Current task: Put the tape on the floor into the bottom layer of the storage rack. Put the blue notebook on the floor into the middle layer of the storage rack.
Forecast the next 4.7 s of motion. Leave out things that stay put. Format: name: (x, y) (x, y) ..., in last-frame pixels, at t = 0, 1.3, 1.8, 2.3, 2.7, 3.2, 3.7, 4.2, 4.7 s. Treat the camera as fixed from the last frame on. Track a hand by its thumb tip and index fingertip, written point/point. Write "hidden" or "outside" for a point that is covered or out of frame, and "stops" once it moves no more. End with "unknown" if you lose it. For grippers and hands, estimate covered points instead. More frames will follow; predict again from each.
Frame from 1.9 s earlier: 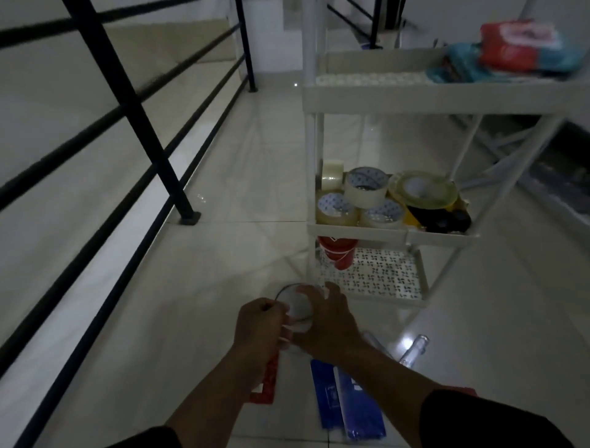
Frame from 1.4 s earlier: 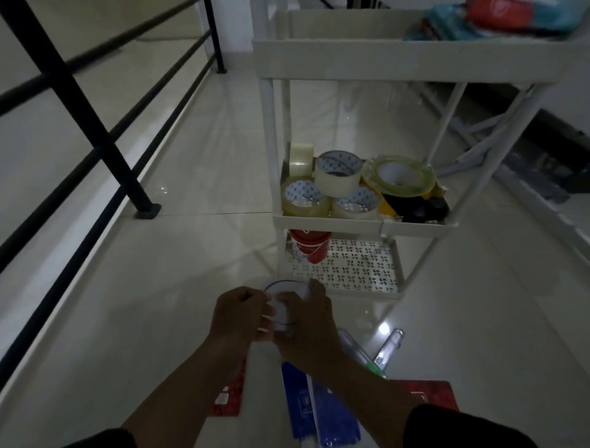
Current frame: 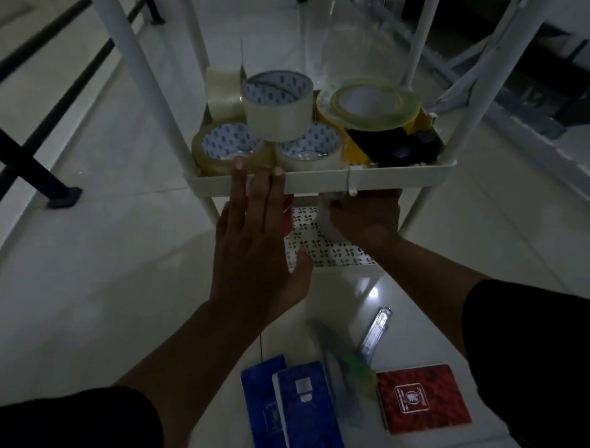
gray stack of tape rolls: (329, 220) (350, 225) stops
blue notebook: (307, 406) (304, 413) (306, 403) (348, 349) hidden hidden hidden hidden hidden
blue notebook: (263, 404) (263, 404) (276, 405) (270, 408) (159, 206) hidden hidden outside outside
left hand: (308, 249)/(272, 172) outside/(250, 417) (272, 429)/(258, 368) (249, 396)/(243, 398) (58, 217)/(56, 186) unknown
right hand: (335, 198)/(347, 205) outside/(298, 430) outside/(310, 432) (393, 350)/(374, 347) outside outside unknown

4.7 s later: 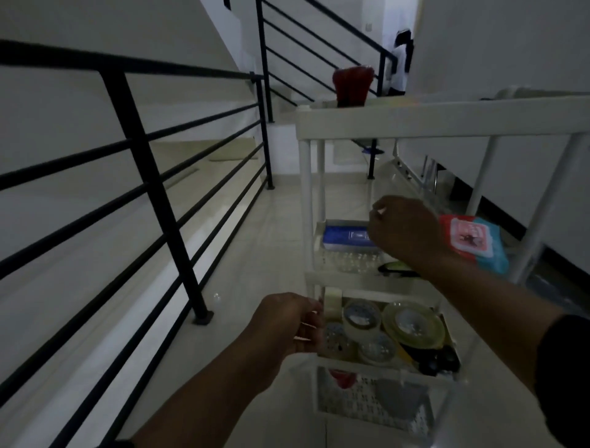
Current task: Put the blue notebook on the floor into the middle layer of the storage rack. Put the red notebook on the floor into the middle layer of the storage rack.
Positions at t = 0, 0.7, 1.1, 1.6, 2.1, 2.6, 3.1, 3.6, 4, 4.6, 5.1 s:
red notebook: outside outside outside outside outside (420, 228) (354, 226) (353, 230) hidden hidden hidden
red notebook: hidden hidden outside outside outside (337, 338) (336, 330) (339, 298) (380, 227) (348, 232) (355, 232)
left hand: (311, 307)/(322, 314) outside outside outside outside (323, 331)/(332, 341) (321, 316)/(329, 330) (325, 285)/(341, 299) (352, 217)/(361, 233) (343, 275)/(352, 280) (364, 408)/(376, 424)
right hand: (374, 211)/(375, 213) outside outside outside outside (437, 218)/(442, 219) (364, 211)/(381, 219) (363, 222)/(361, 220) (412, 225)/(412, 231) (374, 213)/(384, 220) (439, 387)/(431, 398)

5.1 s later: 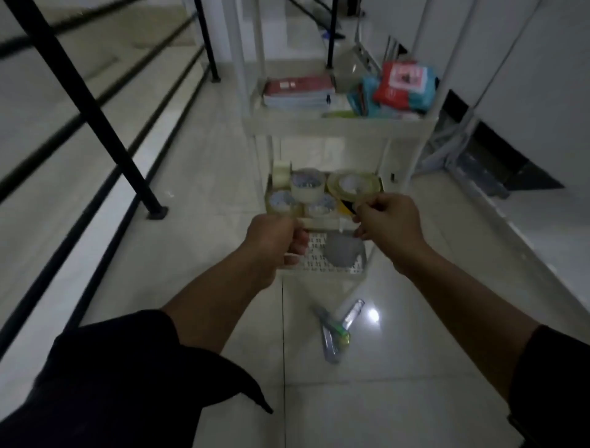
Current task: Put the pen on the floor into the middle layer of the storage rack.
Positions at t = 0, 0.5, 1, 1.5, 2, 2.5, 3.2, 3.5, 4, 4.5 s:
green pen in clear sleeve: (332, 324) (332, 324) (327, 320) (330, 322) (328, 314) (364, 86) (345, 70) hidden hidden hidden
pen in clear sleeve: (329, 342) (329, 342) (328, 334) (326, 335) (295, 329) (307, 95) (326, 70) (350, 64) (340, 85) hidden
left hand: (299, 226)/(308, 233) (312, 342)/(317, 346) (337, 343)/(328, 343) (335, 346)/(321, 349) (304, 343)/(298, 352) (327, 117)/(315, 139) (338, 84)/(325, 93) (365, 80)/(357, 88) (310, 103)/(317, 108) (324, 248)/(329, 250)
right hand: (364, 208)/(357, 218) (357, 335)/(353, 344) (335, 331)/(353, 315) (338, 334)/(347, 329) (329, 329)/(330, 341) (359, 124)/(365, 141) (341, 38)/(353, 63) (344, 60)/(364, 63) (356, 57)/(355, 74) (363, 266)/(363, 278)

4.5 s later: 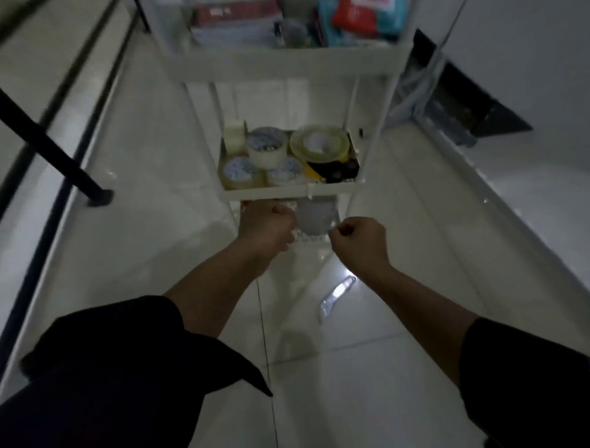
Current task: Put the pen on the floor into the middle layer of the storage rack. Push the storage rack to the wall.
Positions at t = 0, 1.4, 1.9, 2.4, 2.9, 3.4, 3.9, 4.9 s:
pen in clear sleeve: (336, 296) (337, 80) (293, 7) hidden hidden hidden hidden (312, 16)
left hand: (291, 220)/(297, 221) (237, 164)/(248, 167) outside unknown
right hand: (338, 234)/(338, 246) (331, 155)/(315, 120) outside/(302, 1) unknown

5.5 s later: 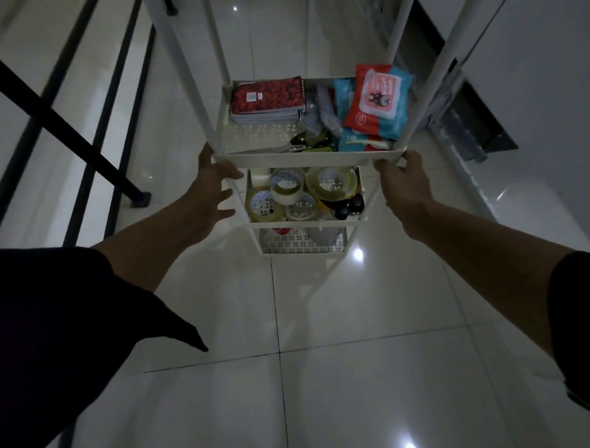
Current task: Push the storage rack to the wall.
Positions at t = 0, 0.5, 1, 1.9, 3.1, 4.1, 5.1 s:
white tiered storage rack: (312, 143) (315, 143) (315, 143) (316, 145) (344, 155) (373, 150) (418, 170)
left hand: (240, 177)/(221, 141) (179, 127)/(185, 115) outside outside outside outside outside
right hand: (380, 154)/(392, 151) (438, 118)/(465, 85) outside outside outside outside outside

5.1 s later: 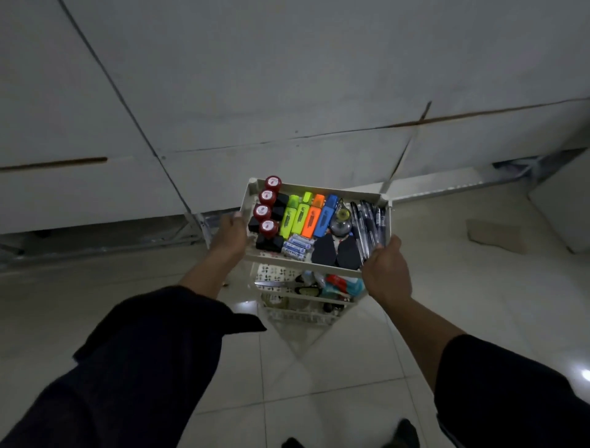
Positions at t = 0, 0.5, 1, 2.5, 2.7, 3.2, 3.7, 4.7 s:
white tiered storage rack: (311, 270) (305, 257) (291, 240) (303, 210) (300, 204) (309, 190) (319, 182) (306, 167)
left hand: (235, 211)/(233, 214) (236, 213)/(240, 220) (222, 218)/(226, 220) (235, 175)/(239, 184) (233, 175)/(237, 183) (250, 168)/(249, 175) (259, 148)/(257, 155) (251, 143)/(250, 145)
right hand: (381, 248)/(388, 242) (375, 232)/(375, 226) (350, 188)/(347, 185) (360, 180)/(356, 176) (356, 165)/(349, 161) (361, 145)/(352, 138) (368, 148)/(364, 143) (350, 130)/(349, 127)

